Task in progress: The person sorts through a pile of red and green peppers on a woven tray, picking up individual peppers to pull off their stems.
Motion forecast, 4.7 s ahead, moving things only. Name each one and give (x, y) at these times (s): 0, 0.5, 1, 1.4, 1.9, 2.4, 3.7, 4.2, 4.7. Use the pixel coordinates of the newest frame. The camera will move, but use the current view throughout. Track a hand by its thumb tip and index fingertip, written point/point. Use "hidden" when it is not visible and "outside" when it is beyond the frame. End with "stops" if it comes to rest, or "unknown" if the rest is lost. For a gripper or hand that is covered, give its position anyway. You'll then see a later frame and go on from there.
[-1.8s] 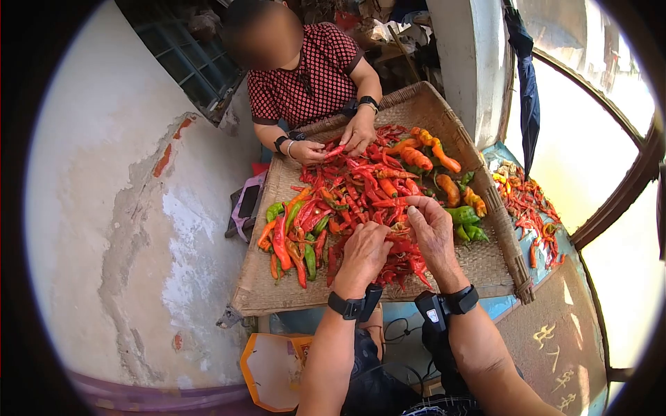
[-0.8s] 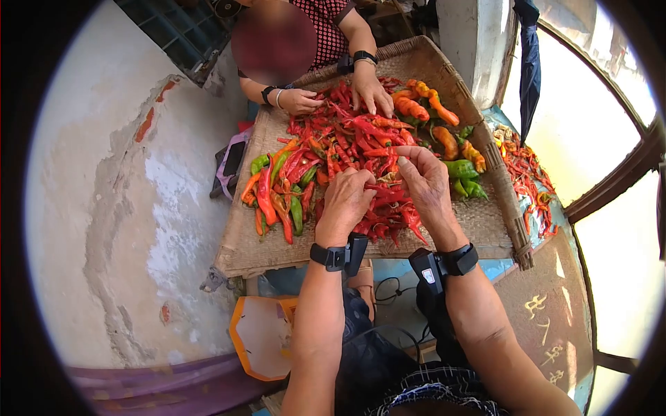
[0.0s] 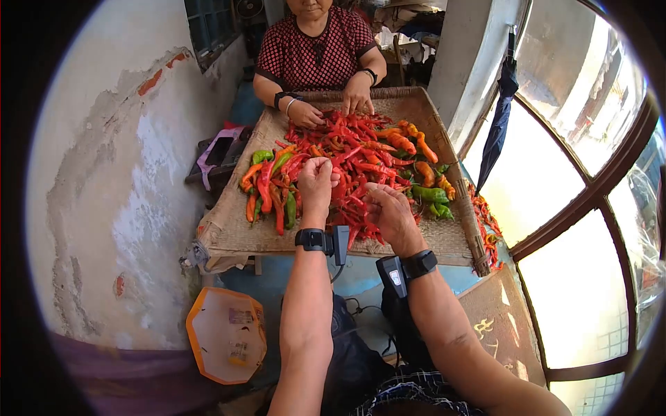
large red pepper: hidden hidden hidden hidden hidden (335, 163) (352, 181) hidden hidden
left hand: (328, 160)/(329, 161) (345, 168)/(345, 167) (340, 141)/(326, 133) (380, 179)/(378, 179) (341, 194)/(343, 181) (327, 154)/(326, 153) (346, 156)/(344, 156) (366, 184)/(366, 176) (335, 150)/(306, 139)
right hand: (373, 185)/(366, 185) (369, 175)/(360, 180) (409, 166)/(403, 170) (388, 172)/(385, 177) (388, 171)/(382, 172) (389, 171)/(383, 171) (404, 168)/(398, 169) stops

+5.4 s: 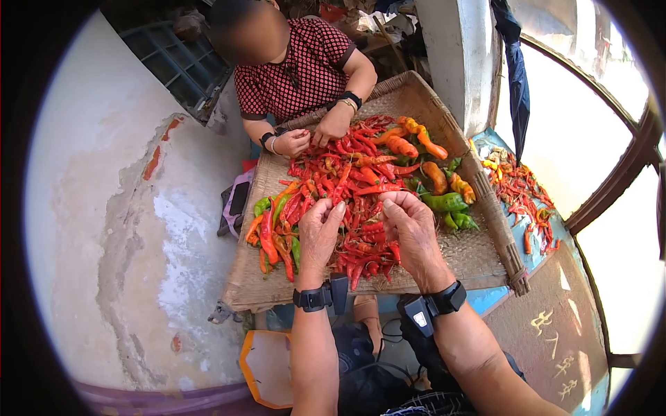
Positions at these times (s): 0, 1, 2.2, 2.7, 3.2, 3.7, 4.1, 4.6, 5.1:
left hand: (342, 202)/(339, 209) (360, 229)/(357, 214) (332, 192)/(331, 185) (375, 232)/(371, 226) (334, 195)/(318, 184) (368, 224)/(365, 219) (356, 192)/(325, 172) (382, 207)/(375, 196) (346, 216)/(347, 204)
right hand: (387, 199)/(383, 198) (402, 192)/(398, 189) (393, 197)/(388, 195) (392, 199)/(389, 196) (397, 195)/(392, 194) stops

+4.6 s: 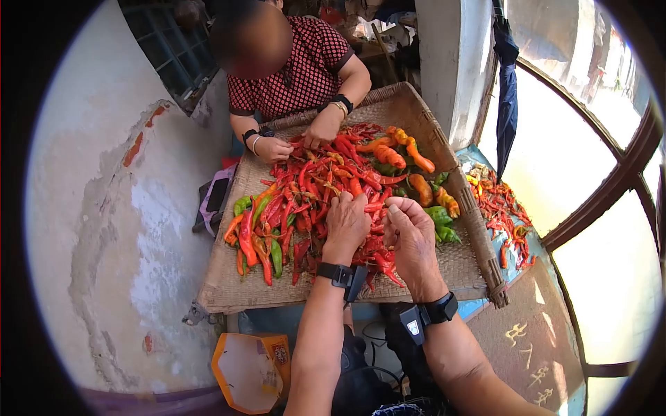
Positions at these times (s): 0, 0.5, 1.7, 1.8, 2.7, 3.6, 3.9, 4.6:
glossy red pepper: hidden (339, 210) (308, 193) (308, 193) hidden hidden hidden hidden
left hand: (366, 215)/(361, 203) (333, 222)/(334, 210) (317, 199)/(278, 185) (324, 201)/(289, 184) (355, 216)/(344, 211) (334, 203)/(325, 191) (359, 240)/(356, 228) (334, 267)/(330, 256)

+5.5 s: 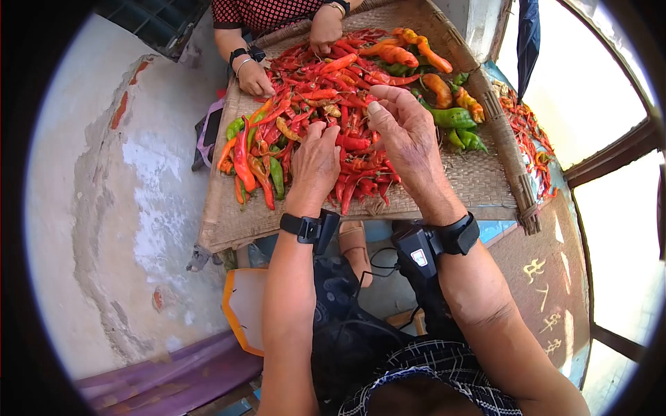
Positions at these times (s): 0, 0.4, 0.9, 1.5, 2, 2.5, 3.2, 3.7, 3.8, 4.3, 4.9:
left hand: (335, 147)/(334, 127) (328, 139)/(328, 146) (347, 142)/(330, 145) (285, 104)/(287, 101) (339, 127)/(333, 134) (310, 116)/(305, 117) (296, 123)/(301, 125) (333, 161)/(342, 149) (335, 161)/(340, 149) (290, 102)/(288, 95) (340, 154)/(333, 151)
right hand: (372, 107)/(372, 96) (370, 106)/(370, 95) (369, 109)/(368, 96) (367, 108)/(367, 96) (370, 110)/(371, 97) (365, 113)/(366, 99) stops

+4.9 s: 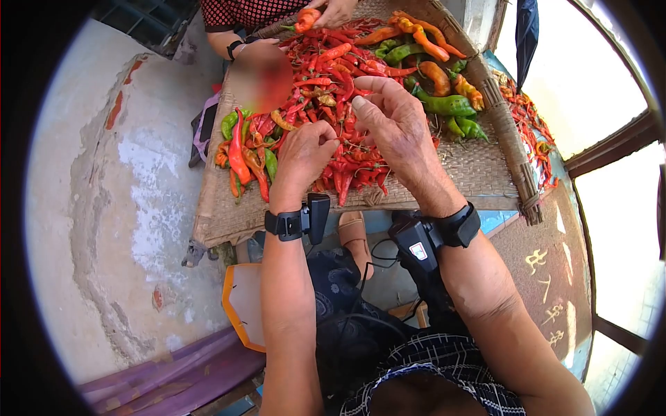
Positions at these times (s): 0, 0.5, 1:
left hand: (336, 143)/(329, 141) (309, 103)/(310, 105) (311, 112)/(310, 113)

